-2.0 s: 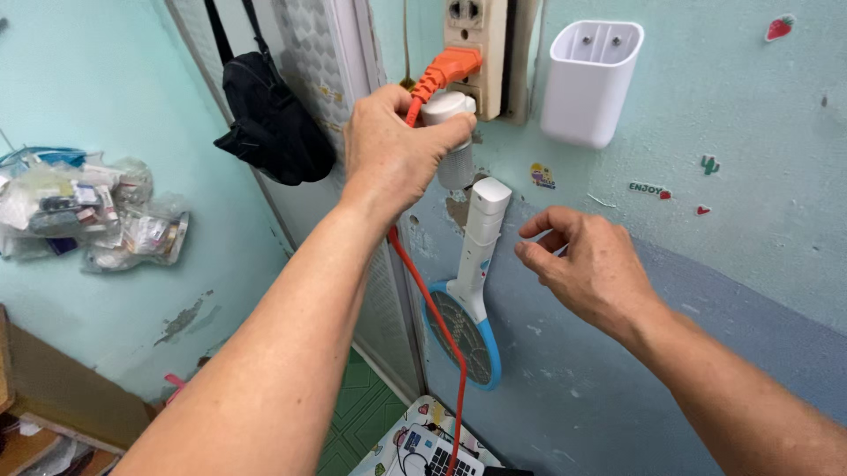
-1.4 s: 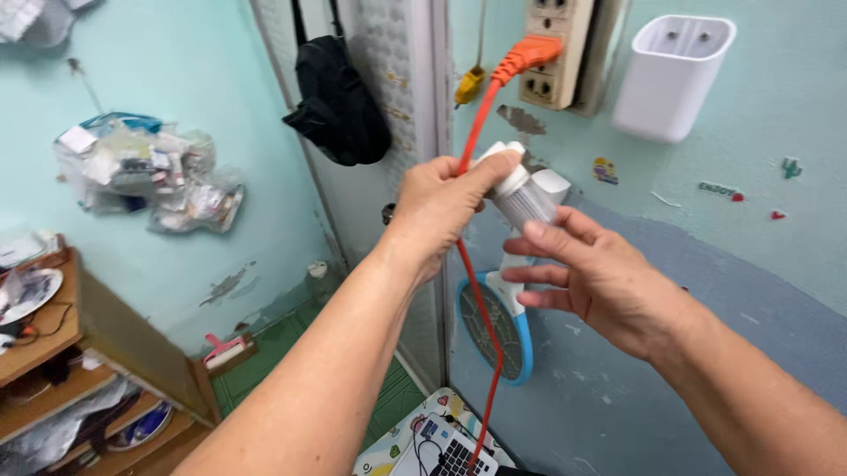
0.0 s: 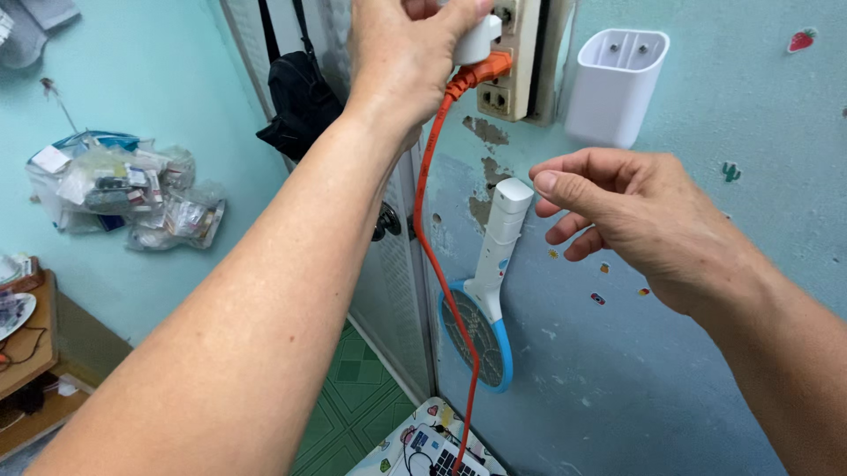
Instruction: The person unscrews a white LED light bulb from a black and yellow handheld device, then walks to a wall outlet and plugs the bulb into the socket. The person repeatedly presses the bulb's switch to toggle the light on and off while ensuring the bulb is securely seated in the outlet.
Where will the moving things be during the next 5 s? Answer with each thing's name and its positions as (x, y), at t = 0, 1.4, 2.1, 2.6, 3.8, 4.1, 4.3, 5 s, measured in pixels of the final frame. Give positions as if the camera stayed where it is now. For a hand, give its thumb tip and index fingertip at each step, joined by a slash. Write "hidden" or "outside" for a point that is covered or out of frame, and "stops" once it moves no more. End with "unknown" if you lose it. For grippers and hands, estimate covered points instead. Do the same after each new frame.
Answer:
white LED plug-in night light bulb: (463, 26) outside outside outside outside outside outside outside
left hand: outside/(471, 2) (517, 15)/outside (485, 35)/(468, 2) (497, 47)/outside (508, 23)/outside (504, 30)/outside (509, 28)/outside (502, 19)/outside
right hand: (541, 177)/(538, 189) (507, 217)/(509, 231) (506, 216)/(508, 232) (504, 226)/(504, 242) (497, 228)/(496, 247) (495, 231)/(497, 251) (493, 230)/(497, 255) (483, 231)/(487, 248)

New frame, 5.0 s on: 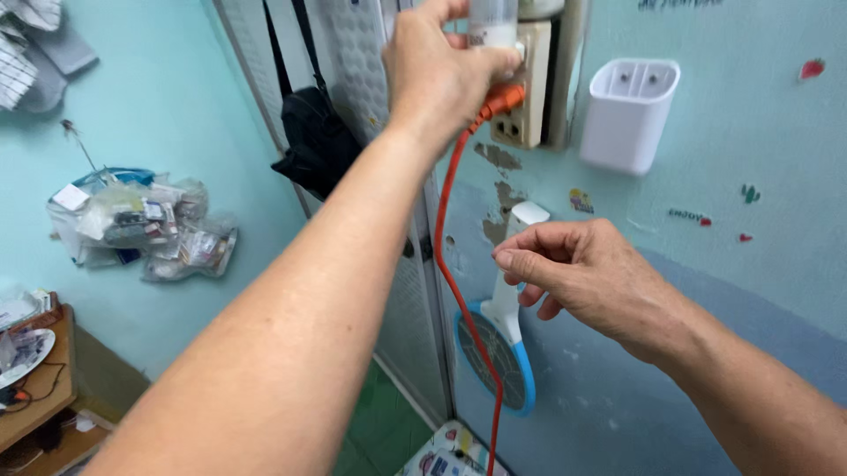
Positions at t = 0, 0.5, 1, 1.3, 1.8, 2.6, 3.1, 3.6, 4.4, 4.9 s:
left hand: (511, 53)/(488, 10) (526, 100)/(471, 45) (548, 135)/(496, 64) (551, 139)/(502, 71) (560, 145)/(501, 72) (548, 153)/(500, 68) (550, 165)/(503, 75) (542, 169)/(492, 76) (512, 112)/(494, 81) (497, 67)/(506, 67)
right hand: (497, 254)/(502, 269) (521, 202)/(525, 225) (557, 174)/(553, 195) (571, 149)/(559, 157) (580, 131)/(570, 140) (576, 140)/(569, 143) (570, 138)/(565, 139) (567, 70)/(598, 55) (546, 66)/(619, 21) (542, 76)/(564, 60)

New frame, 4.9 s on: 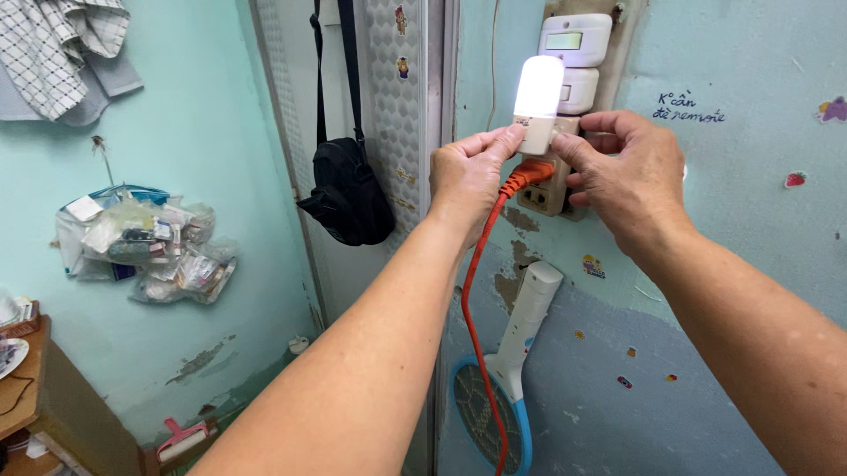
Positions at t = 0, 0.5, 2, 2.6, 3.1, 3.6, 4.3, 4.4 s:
right hand: (558, 139)/(577, 128) (553, 148)/(579, 134) (533, 125)/(578, 131) (532, 131)/(570, 138) (581, 159)/(591, 182) (577, 185)/(581, 204) (571, 176)/(576, 196) (571, 163)/(578, 182)

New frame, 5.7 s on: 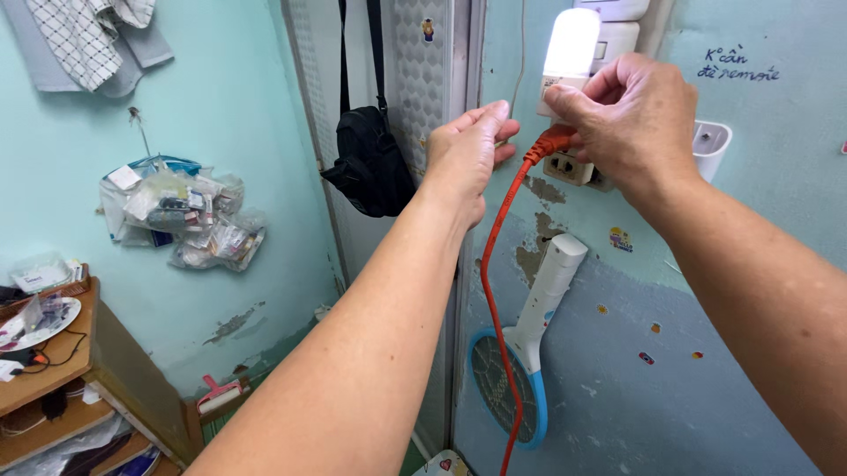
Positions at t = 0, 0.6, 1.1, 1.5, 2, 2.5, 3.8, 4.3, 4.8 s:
left hand: (505, 103)/(511, 108) (523, 82)/(532, 86) (525, 86)/(535, 88) (515, 96)/(525, 98) (523, 116)/(523, 110) (515, 109)/(520, 110) (540, 85)/(541, 77) (537, 93)/(536, 84) (518, 111)/(518, 108)
right hand: (551, 89)/(578, 106) (584, 114)/(593, 134) (589, 106)/(591, 132) (581, 108)/(582, 139) (552, 72)/(580, 89) (546, 89)/(575, 97) (590, 94)/(598, 109) (587, 97)/(595, 111) (563, 78)/(592, 89)

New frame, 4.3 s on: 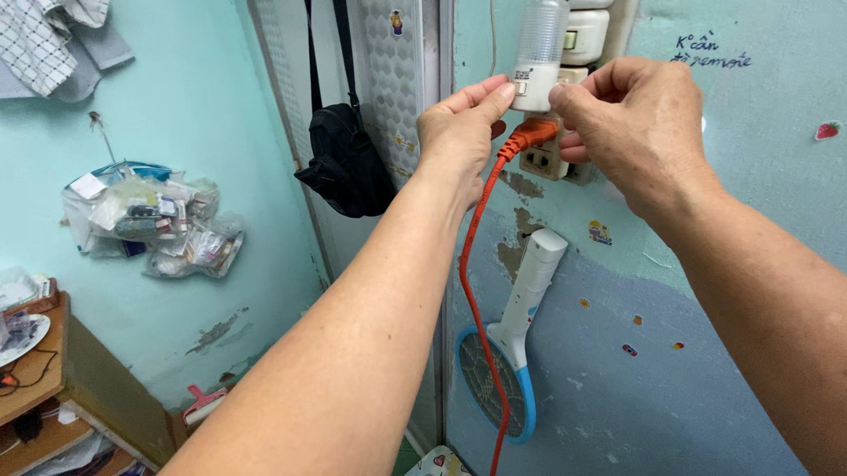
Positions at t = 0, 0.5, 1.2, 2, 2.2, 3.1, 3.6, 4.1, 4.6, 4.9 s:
left hand: (515, 88)/(514, 80) (497, 106)/(498, 104) (500, 98)/(500, 94) (505, 64)/(515, 59) (500, 69)/(509, 66) (504, 89)/(507, 74) (476, 129)/(473, 113) (481, 114)/(478, 99) (497, 101)/(497, 96) (506, 90)/(513, 84)
right hand: (561, 91)/(571, 105) (539, 72)/(567, 83) (537, 78)/(561, 91) (551, 77)/(563, 85) (551, 81)/(561, 89) (542, 77)/(557, 84) (531, 78)/(563, 90) (535, 85)/(565, 96) (548, 107)/(562, 109) (559, 135)/(570, 142)

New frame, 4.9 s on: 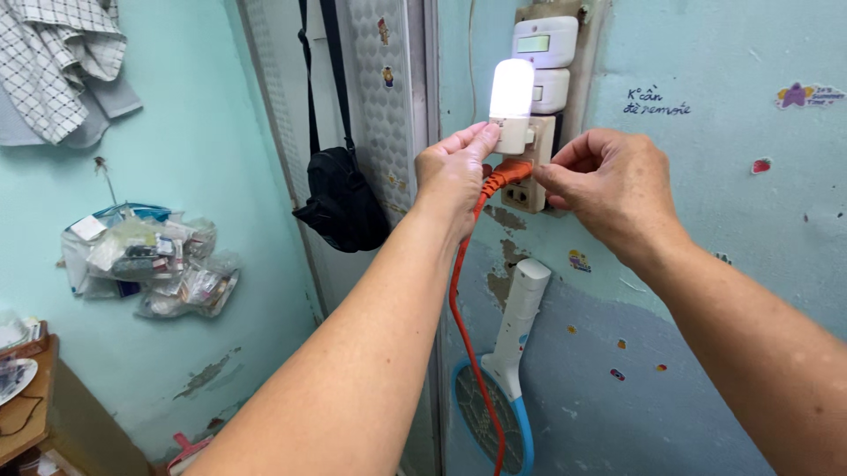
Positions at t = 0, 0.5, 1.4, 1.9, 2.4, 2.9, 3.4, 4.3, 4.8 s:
left hand: (494, 127)/(500, 121) (496, 123)/(497, 119) (477, 178)/(478, 171) (492, 147)/(492, 146) (497, 122)/(506, 115) (488, 126)/(495, 121) (474, 160)/(477, 158) (474, 121)/(478, 120) (483, 114)/(495, 115)
right hand: (542, 168)/(553, 173) (546, 162)/(556, 165) (533, 128)/(556, 135) (536, 132)/(552, 143) (552, 155)/(564, 166) (549, 151)/(561, 162) (525, 125)/(544, 134) (501, 113)/(527, 130) (509, 127)/(527, 130)

